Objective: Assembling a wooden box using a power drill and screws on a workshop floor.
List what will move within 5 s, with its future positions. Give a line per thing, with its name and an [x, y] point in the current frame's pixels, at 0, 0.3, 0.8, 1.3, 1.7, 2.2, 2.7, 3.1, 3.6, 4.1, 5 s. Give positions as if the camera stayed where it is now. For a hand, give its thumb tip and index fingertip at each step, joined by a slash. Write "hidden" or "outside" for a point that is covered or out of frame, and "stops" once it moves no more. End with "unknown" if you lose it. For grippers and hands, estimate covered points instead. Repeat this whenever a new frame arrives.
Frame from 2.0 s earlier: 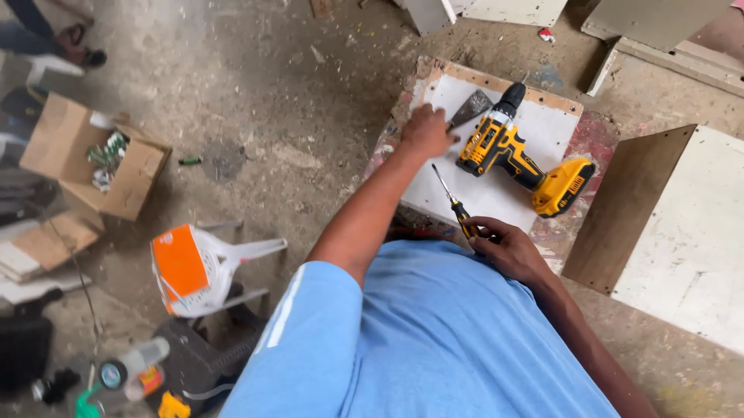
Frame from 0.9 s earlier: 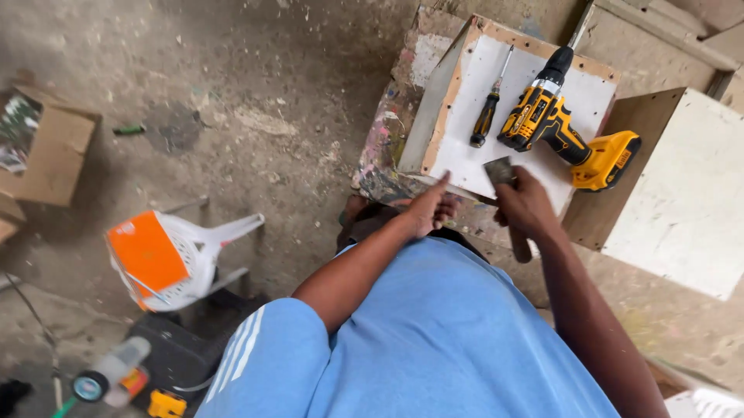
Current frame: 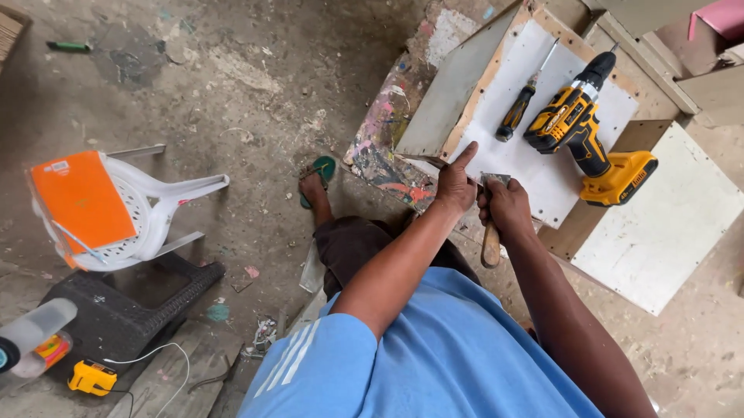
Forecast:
putty knife with wooden handle: [493, 221] [495, 222] [504, 215] [502, 217] [497, 220] [493, 217] [496, 211] [499, 207] [506, 211] [513, 214] [498, 207]
left hand: [482, 143]/[478, 147] [483, 146]/[476, 153] [481, 142]/[464, 155] [478, 137]/[462, 158] [482, 146]/[476, 162] [477, 151]/[467, 167] [473, 150]/[460, 165] [482, 148]/[468, 161] [475, 144]/[462, 154] [472, 140]/[457, 155] [475, 147]/[465, 158]
right hand: [491, 180]/[490, 188] [493, 181]/[493, 187] [488, 173]/[488, 186] [476, 177]/[489, 182] [492, 178]/[493, 187] [487, 174]/[481, 186] [490, 184]/[489, 173] [482, 175]/[482, 183] [501, 180]/[482, 175] [506, 166]/[508, 170] [482, 169]/[490, 162]

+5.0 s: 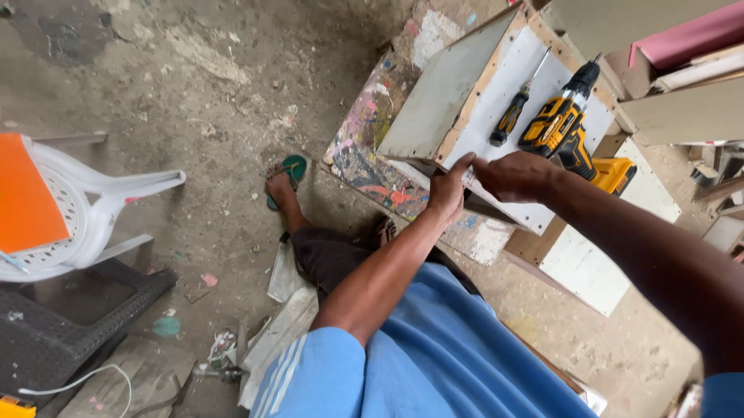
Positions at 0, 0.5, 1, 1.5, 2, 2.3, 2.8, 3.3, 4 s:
yellow and black cordless drill: [567, 139] [567, 139] [567, 139] [567, 139] [567, 139] [567, 139] [567, 139] [572, 138] [610, 287]
putty knife with wooden handle: [494, 212] [485, 208] [480, 164] [485, 220] [506, 175] [520, 145] [510, 110] stops
left hand: [476, 150]/[457, 162] [478, 154]/[466, 164] [459, 147]/[459, 166] [468, 140]/[459, 155] [465, 146]/[455, 160] [477, 174]/[448, 179] [413, 218]/[403, 207] [441, 195]/[427, 186] [505, 194]/[508, 193]
right hand: [481, 174]/[488, 167] [477, 176]/[476, 181] [485, 171]/[478, 172] [484, 176]/[481, 184] [499, 177]/[485, 167] [537, 117]/[537, 106] [577, 116]/[609, 79] [571, 163]/[592, 127] [599, 303]/[595, 316]

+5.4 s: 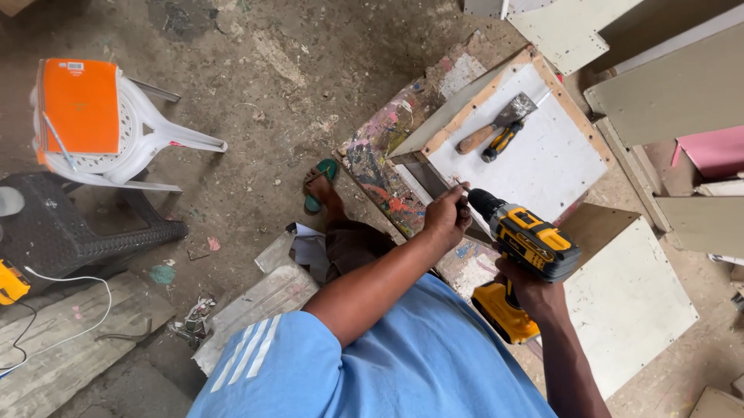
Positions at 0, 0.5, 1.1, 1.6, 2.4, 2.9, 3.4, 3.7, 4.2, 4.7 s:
yellow and black cordless drill: [525, 255] [538, 229] [548, 206] [548, 191] [549, 182] [547, 189] stops
left hand: [459, 186]/[467, 184] [433, 176]/[443, 189] [458, 145]/[459, 167] [449, 142]/[437, 176] stops
right hand: [493, 258]/[492, 279] [506, 237]/[509, 247] [515, 225]/[507, 203] [516, 210]/[505, 191] [517, 204]/[518, 200] [525, 208]/[509, 197] [522, 208]/[506, 197] [520, 209]/[508, 201] [521, 207]/[506, 197] [520, 208]/[504, 196]

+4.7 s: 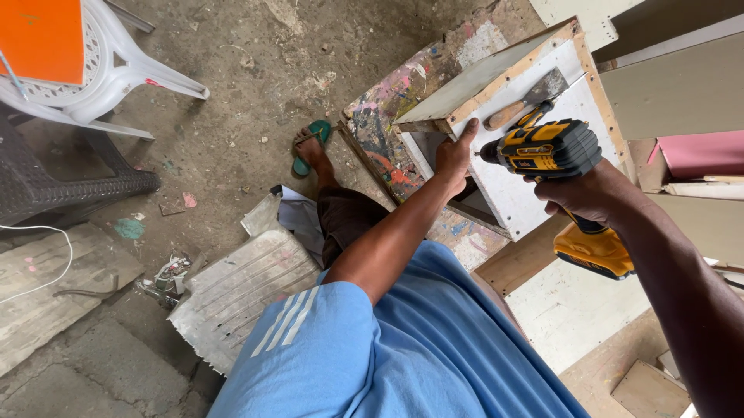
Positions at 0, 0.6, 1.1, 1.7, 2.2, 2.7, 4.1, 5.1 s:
yellow and black cordless drill: [560, 174] [566, 173] [562, 176] [568, 177] [623, 272] [563, 273] [543, 220] [535, 214]
left hand: [476, 119]/[455, 152] [476, 118]/[458, 153] [475, 118]/[456, 151] [468, 119]/[465, 149] [479, 160]/[449, 147] [481, 137]/[454, 161] [477, 114]/[455, 148] [470, 117]/[460, 143]
right hand: [546, 194]/[528, 179] [552, 192]/[532, 176] [549, 195]/[534, 178] [552, 199]/[546, 193] [600, 275]/[609, 254] [540, 274]/[547, 255] [527, 222]/[507, 177] [523, 228]/[508, 164]

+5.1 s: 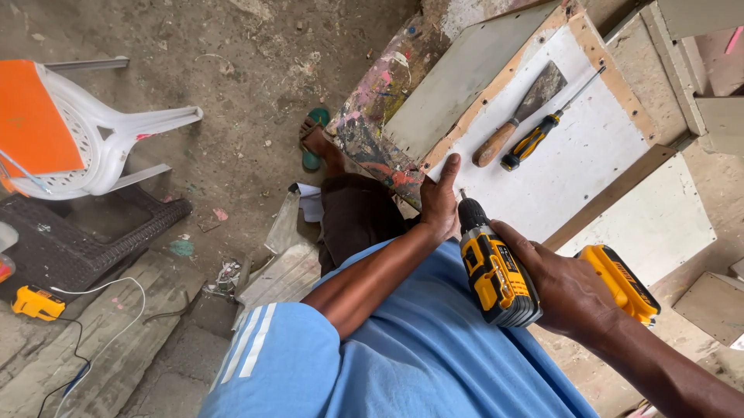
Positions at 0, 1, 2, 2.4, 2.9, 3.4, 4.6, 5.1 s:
yellow and black cordless drill: [529, 279] [530, 284] [525, 284] [520, 290] [524, 285] [527, 288] [544, 311] [564, 324]
left hand: [455, 156]/[451, 173] [455, 158]/[451, 175] [452, 165]/[453, 169] [451, 164]/[452, 168] [453, 157]/[437, 186] [454, 156]/[437, 187] [443, 164]/[452, 173] [462, 192]/[467, 195]
right hand: [518, 291]/[497, 221] [522, 295]/[501, 224] [511, 305]/[499, 228] [507, 310]/[493, 235] [501, 298]/[504, 231] [503, 298]/[505, 233] [523, 323]/[546, 258] [539, 327]/[571, 280]

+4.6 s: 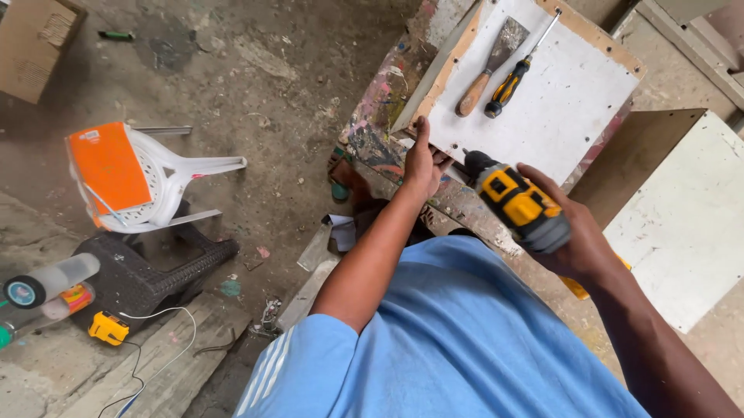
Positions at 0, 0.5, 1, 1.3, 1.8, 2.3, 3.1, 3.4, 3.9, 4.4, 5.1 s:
yellow and black cordless drill: [531, 218] [559, 231] [572, 222] [589, 143] [581, 109] [572, 117] stops
putty knife with wooden handle: [491, 69] [491, 69] [491, 69] [491, 69] [491, 69] [491, 69] [612, 96] [541, 191] [466, 207] [452, 191] [477, 186]
left hand: [421, 117]/[438, 135] [449, 147]/[456, 151] [464, 145]/[448, 160] [447, 142]/[442, 153] [448, 142]/[447, 145] [446, 141]/[445, 143] [450, 150]/[449, 158] [447, 157]/[443, 157] [419, 165]/[426, 173] [447, 124]/[438, 152] [435, 125]/[436, 156]
right hand: [515, 238]/[519, 162] [535, 243]/[554, 184] [547, 231]/[582, 178] [575, 165]/[596, 109] [569, 135]/[587, 74] [566, 87]/[573, 48] [553, 150]/[603, 65] [525, 192]/[521, 176] [470, 180]/[474, 178] [450, 150]/[451, 160] [444, 150]/[457, 153]

